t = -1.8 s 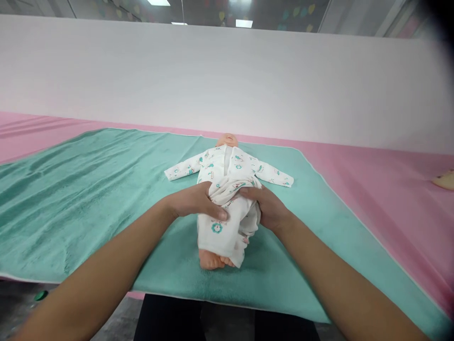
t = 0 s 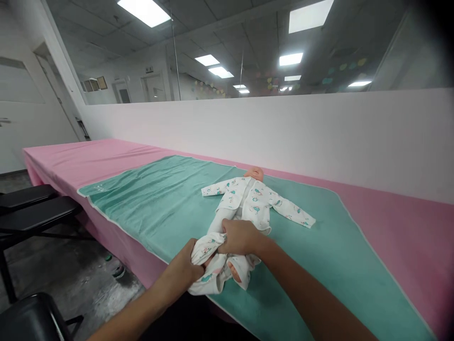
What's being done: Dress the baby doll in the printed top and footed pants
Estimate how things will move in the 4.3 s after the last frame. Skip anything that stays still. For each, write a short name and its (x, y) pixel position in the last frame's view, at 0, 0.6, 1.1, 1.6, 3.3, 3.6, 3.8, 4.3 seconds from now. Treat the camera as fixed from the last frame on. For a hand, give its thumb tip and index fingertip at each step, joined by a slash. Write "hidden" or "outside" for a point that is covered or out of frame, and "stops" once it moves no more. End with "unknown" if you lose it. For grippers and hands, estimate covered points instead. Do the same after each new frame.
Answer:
baby doll: (243, 210) (246, 208) (243, 207) (243, 204) (234, 200) (234, 200) (234, 200) (241, 199)
white printed baby pants: (219, 262) (226, 254) (223, 249) (225, 241) (216, 246) (223, 241) (228, 238) (235, 234)
left hand: (208, 261)/(207, 250) (212, 251)/(211, 229) (201, 236)/(209, 220) (198, 230)/(214, 212) (209, 236)/(215, 236) unknown
right hand: (219, 250)/(225, 236) (221, 242)/(214, 232) (222, 250)/(220, 234) (221, 233)/(222, 222) (231, 235)/(235, 235) (240, 230)/(247, 234) (254, 216)/(255, 218) (257, 202)/(260, 205)

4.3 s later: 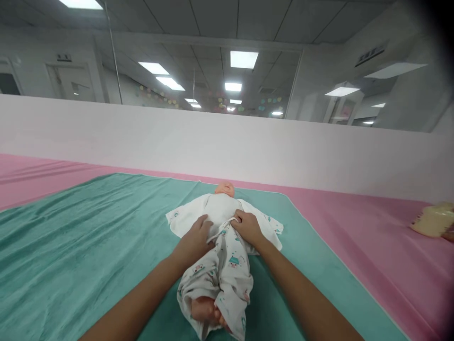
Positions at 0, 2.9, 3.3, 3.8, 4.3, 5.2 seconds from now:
white printed baby pants: (220, 270) (221, 256) (223, 261) (222, 278) (222, 273) (223, 262)
left hand: (210, 241)/(216, 227) (199, 221)/(203, 218) (201, 226)/(204, 224) (207, 222)/(203, 225) (210, 203)/(208, 207) (216, 200)/(213, 202)
right hand: (236, 222)/(241, 225) (240, 221)/(240, 219) (244, 220)/(245, 223) (239, 220)/(237, 219) (237, 209)/(236, 212) (238, 210)/(240, 217)

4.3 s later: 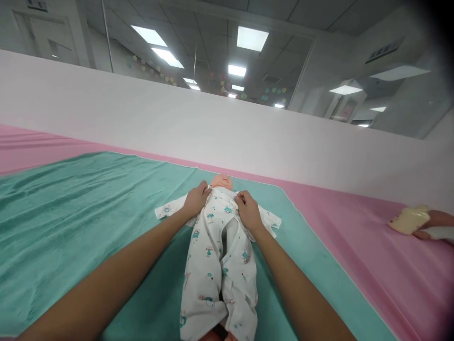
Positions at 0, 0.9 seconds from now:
white printed baby pants: (219, 258) (220, 247)

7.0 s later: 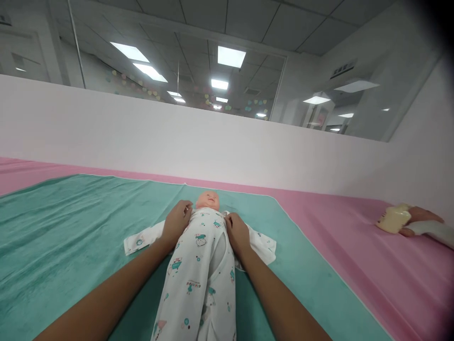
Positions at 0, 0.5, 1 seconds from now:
left hand: (191, 209)/(193, 207) (175, 232)/(181, 234) (181, 229)/(189, 225)
right hand: (229, 219)/(227, 223) (231, 237)/(228, 233) (231, 231)/(226, 233)

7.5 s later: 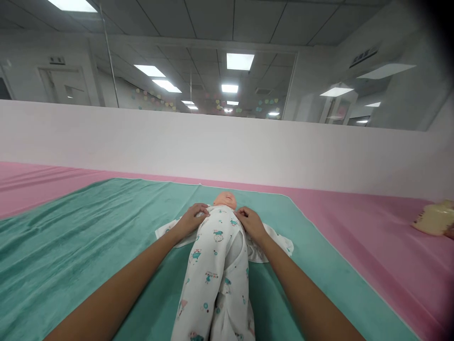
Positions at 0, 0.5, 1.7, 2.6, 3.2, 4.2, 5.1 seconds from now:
white printed baby pants: (216, 269) (217, 266) (230, 301) (217, 290) (213, 287) (211, 300) (218, 306)
left hand: (208, 215)/(209, 217) (209, 212)/(207, 218) outside outside outside outside outside
right hand: (236, 213)/(237, 217) (234, 210)/(236, 217) outside outside outside outside outside

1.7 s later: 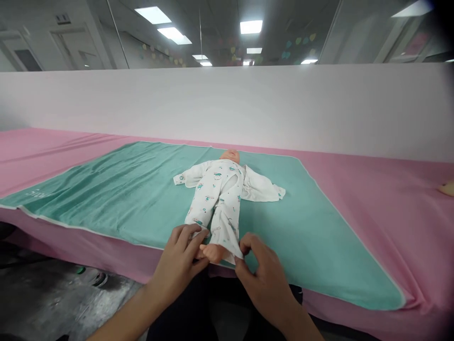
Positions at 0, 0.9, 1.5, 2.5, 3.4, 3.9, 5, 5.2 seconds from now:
white printed baby pants: (216, 207) (209, 201) (206, 200) (204, 205) (209, 208) (209, 213) stops
left hand: (207, 251)/(210, 232) (177, 241)/(180, 227) (176, 238)/(175, 232) (178, 247)/(176, 232) (198, 256)/(207, 253) (190, 267)/(193, 272) (212, 162)/(208, 164) (209, 162)/(208, 164)
right hand: (241, 258)/(241, 258) (176, 265)/(179, 244) (188, 247)/(183, 247) (181, 263)/(170, 246) (212, 275)/(209, 278) (227, 268)/(227, 275) (222, 162)/(224, 166) (220, 162)/(220, 165)

